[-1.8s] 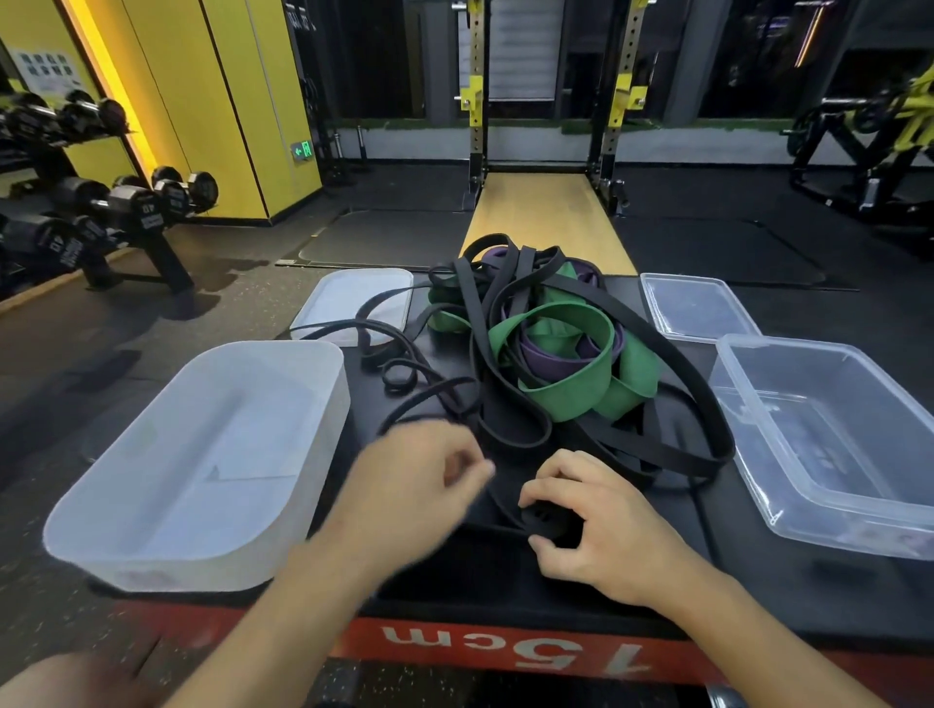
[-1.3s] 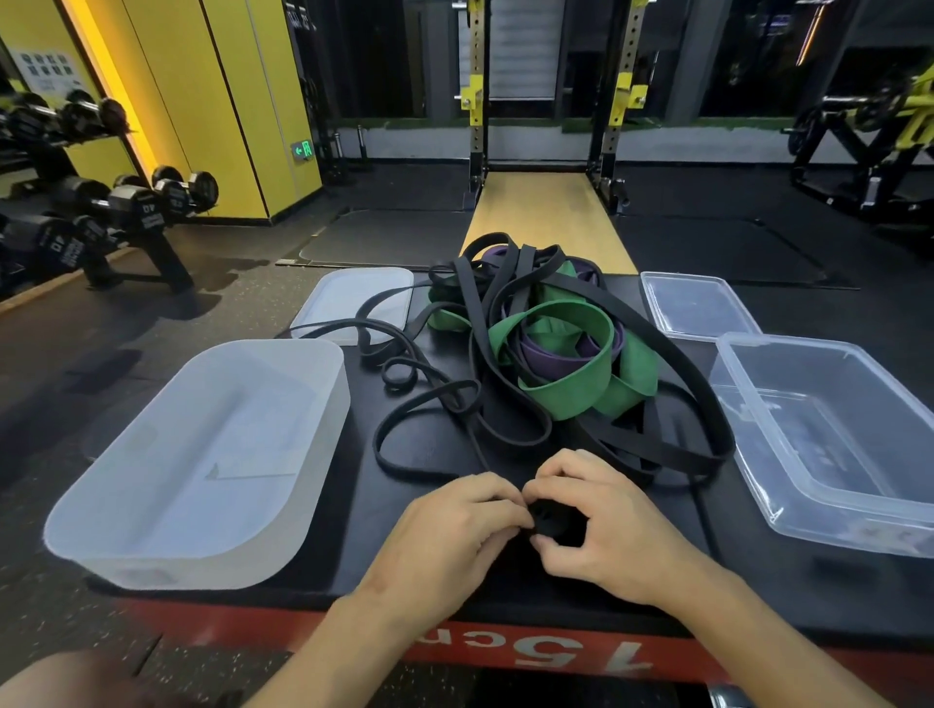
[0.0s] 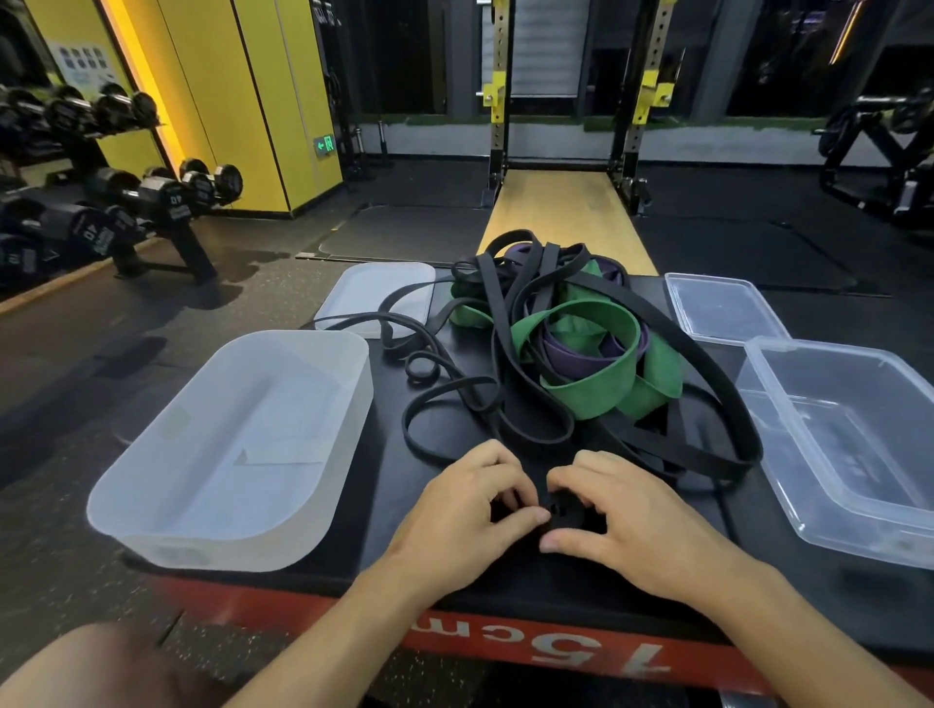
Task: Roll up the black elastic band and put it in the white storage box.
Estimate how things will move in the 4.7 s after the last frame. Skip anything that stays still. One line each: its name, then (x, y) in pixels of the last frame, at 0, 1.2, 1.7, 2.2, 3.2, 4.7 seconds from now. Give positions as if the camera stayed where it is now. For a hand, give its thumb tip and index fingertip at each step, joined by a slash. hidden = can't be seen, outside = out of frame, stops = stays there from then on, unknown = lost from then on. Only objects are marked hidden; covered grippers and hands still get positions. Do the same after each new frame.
left hand: (549, 511)/(539, 512) (543, 488)/(505, 523) (536, 486)/(504, 509) (538, 488)/(499, 507) (540, 485)/(507, 514) (529, 473)/(509, 507)
right hand: (538, 545)/(541, 490) (516, 532)/(545, 487) (546, 536)/(516, 484) (508, 528)/(546, 491) (509, 528)/(557, 490) (534, 537)/(516, 446)

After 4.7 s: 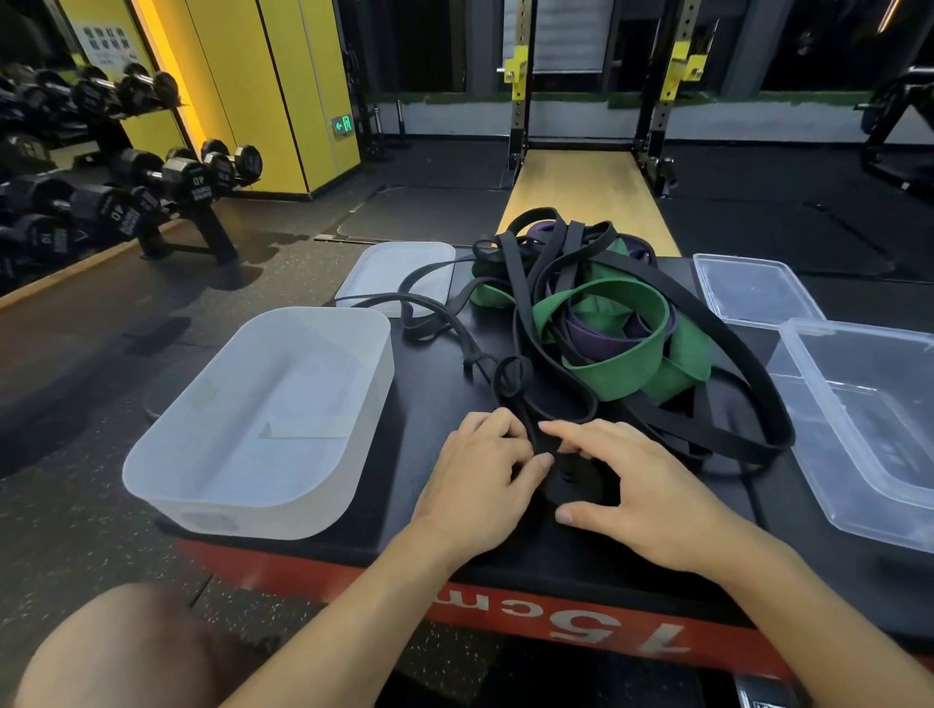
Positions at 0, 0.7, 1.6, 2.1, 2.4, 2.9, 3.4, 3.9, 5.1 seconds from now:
left hand: (551, 453)/(530, 486) (554, 455)/(529, 486) (555, 457)/(531, 485) (550, 455)/(530, 478) (551, 454)/(530, 477) (537, 439)/(518, 463) (507, 441)/(511, 421) (483, 416)/(452, 358) (558, 482)/(552, 478)
right hand: (555, 515)/(538, 425) (537, 504)/(561, 454) (531, 504)/(541, 451) (558, 519)/(543, 449) (530, 510)/(561, 449) (554, 528)/(538, 450) (563, 528)/(548, 462) (562, 523)/(552, 466) (561, 506)/(571, 452)

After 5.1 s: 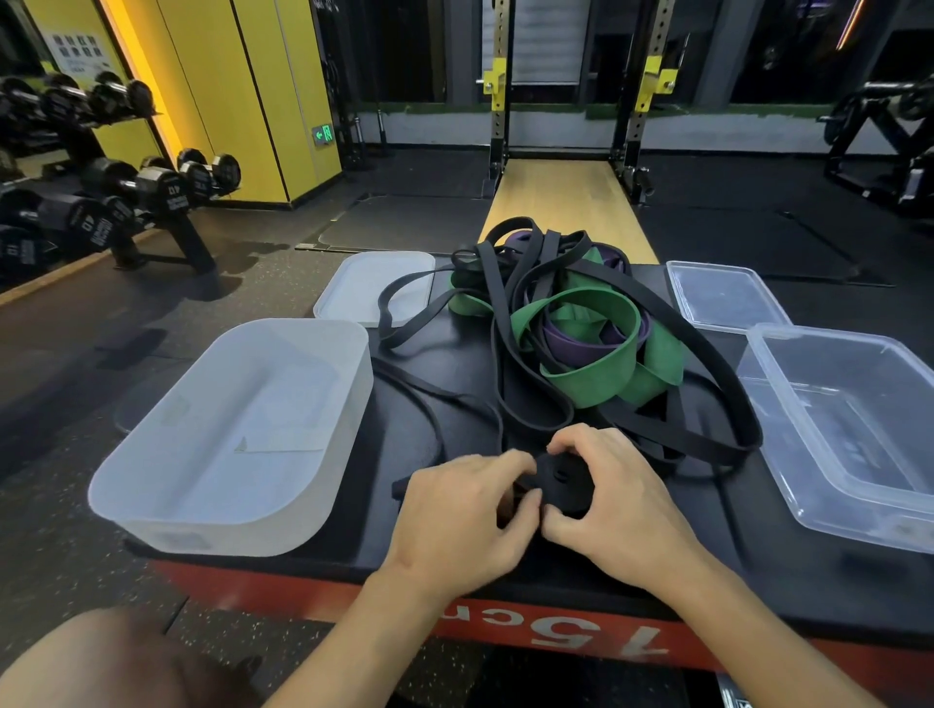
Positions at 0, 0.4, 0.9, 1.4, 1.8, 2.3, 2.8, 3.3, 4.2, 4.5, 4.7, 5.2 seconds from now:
thin black elastic band: (562, 480) (560, 494) (553, 495) (557, 490) (551, 500) (557, 491) (560, 497) (566, 493) (565, 483) (562, 485) (564, 487) (563, 492)
left hand: (535, 489)/(529, 485) (525, 476)/(524, 481) (531, 477)/(538, 473) (522, 469)/(527, 472) (524, 477)/(526, 478) (521, 483)/(526, 484) (520, 492)/(542, 488) (521, 498)/(546, 495) (524, 496)/(546, 491) (535, 496)/(549, 491) (529, 499)/(549, 495) (513, 501)/(543, 496)
right hand: (539, 513)/(547, 458) (554, 531)/(540, 474) (528, 535)/(523, 445) (528, 517)/(537, 453) (553, 522)/(521, 460) (524, 517)/(541, 454) (553, 524)/(528, 458) (563, 516)/(526, 462) (519, 513)/(556, 452) (528, 512)/(544, 447) (542, 520)/(535, 446) (541, 520)/(545, 476)

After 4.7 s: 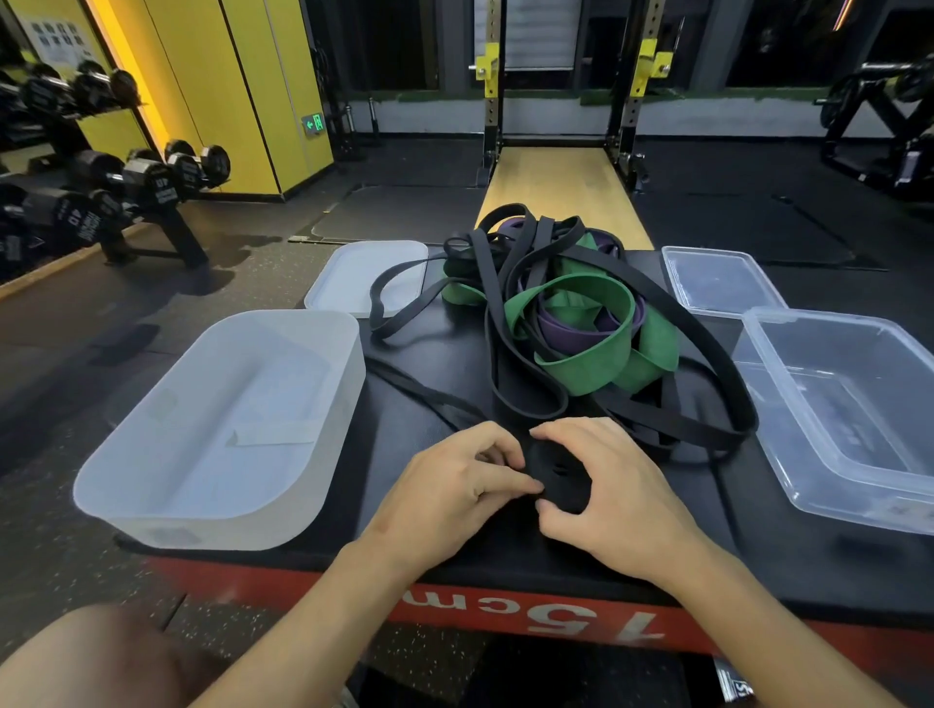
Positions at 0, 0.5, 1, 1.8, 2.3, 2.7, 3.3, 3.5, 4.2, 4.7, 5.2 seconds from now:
thin black elastic band: (559, 474) (558, 480) (558, 479) (553, 477) (555, 468) (552, 472) (551, 474) (548, 475) (545, 479) (545, 478) (539, 486)
left hand: (523, 488)/(544, 483) (508, 490)/(538, 484) (520, 484)/(536, 477) (507, 494)/(538, 485) (503, 475)/(531, 472) (510, 478)/(513, 482) (512, 459)/(504, 461) (507, 458)/(495, 450) (518, 455)/(499, 460) (520, 454)/(496, 465) (508, 445)/(496, 456)
right hand: (537, 508)/(529, 434) (536, 508)/(540, 464) (538, 503)/(537, 466) (528, 504)/(528, 456) (523, 500)/(548, 451) (527, 507)/(543, 459) (523, 504)/(540, 463) (522, 504)/(539, 463) (523, 518)/(523, 448) (509, 515)/(540, 448) (532, 536)/(519, 461)

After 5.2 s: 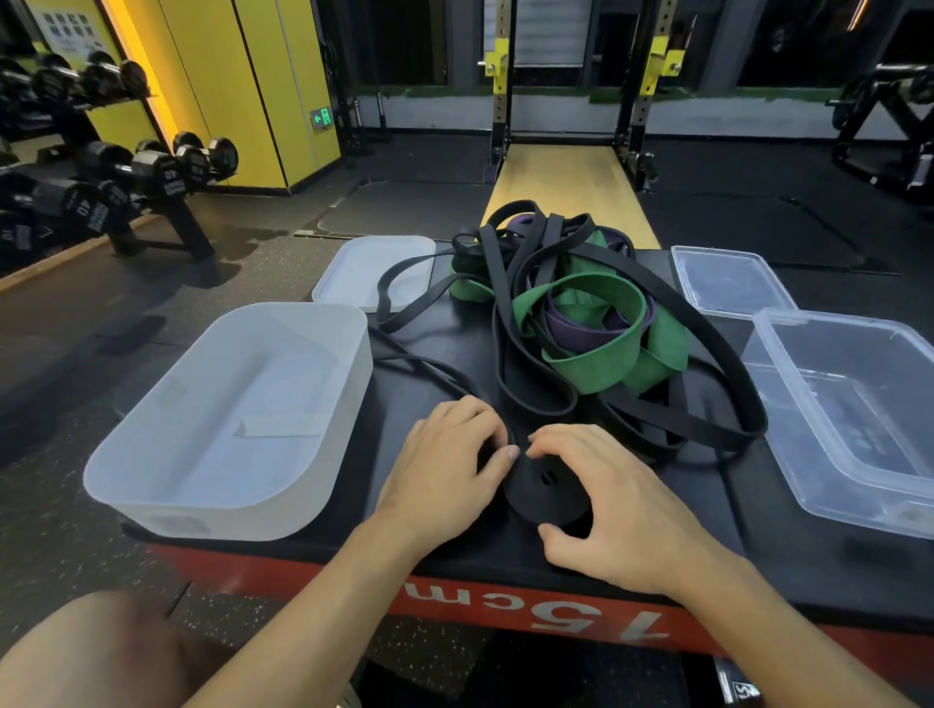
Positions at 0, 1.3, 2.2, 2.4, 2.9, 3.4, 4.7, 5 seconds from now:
left hand: (515, 442)/(503, 453) (504, 435)/(496, 450) (504, 437)/(496, 451) (507, 439)/(496, 453) (508, 440)/(496, 453) (506, 440)/(495, 457) (468, 344)/(460, 330) (468, 325)/(466, 332)
right hand: (538, 533)/(526, 458) (521, 525)/(531, 429) (523, 523)/(536, 429) (542, 529)/(516, 438) (511, 518)/(545, 427) (546, 526)/(523, 447) (547, 526)/(518, 455) (546, 527)/(518, 459)

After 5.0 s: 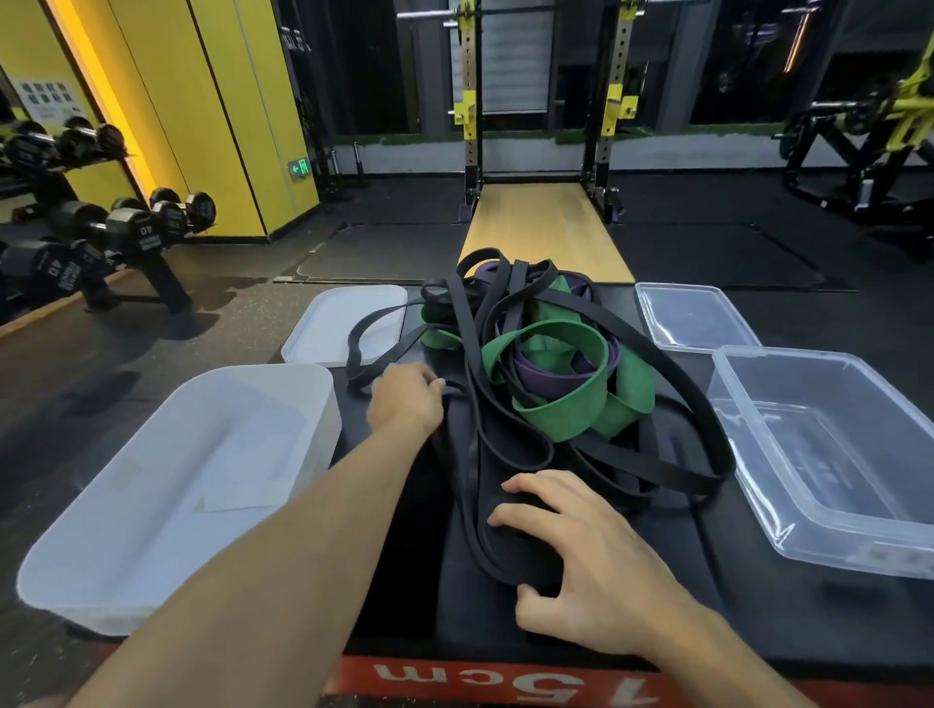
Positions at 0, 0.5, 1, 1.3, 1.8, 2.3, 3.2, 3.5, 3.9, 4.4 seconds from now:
thin black elastic band: (520, 543) (519, 543) (518, 544) (518, 542) (517, 553) (514, 543) (508, 552) (505, 568) stops
left hand: (438, 376)/(437, 382) (420, 353)/(430, 355) (459, 442)/(441, 467) (486, 551)/(467, 567) (476, 519)/(462, 539) (477, 516)/(461, 540) (466, 512)/(454, 536) stops
right hand: (519, 593)/(488, 519) (519, 592)/(489, 520) (519, 591)/(488, 516) (519, 591)/(489, 515) (532, 599)/(488, 536) (481, 601)/(508, 507) (482, 617)/(504, 514) (517, 643)/(488, 548) (475, 644)/(516, 540) (502, 644)/(502, 565)

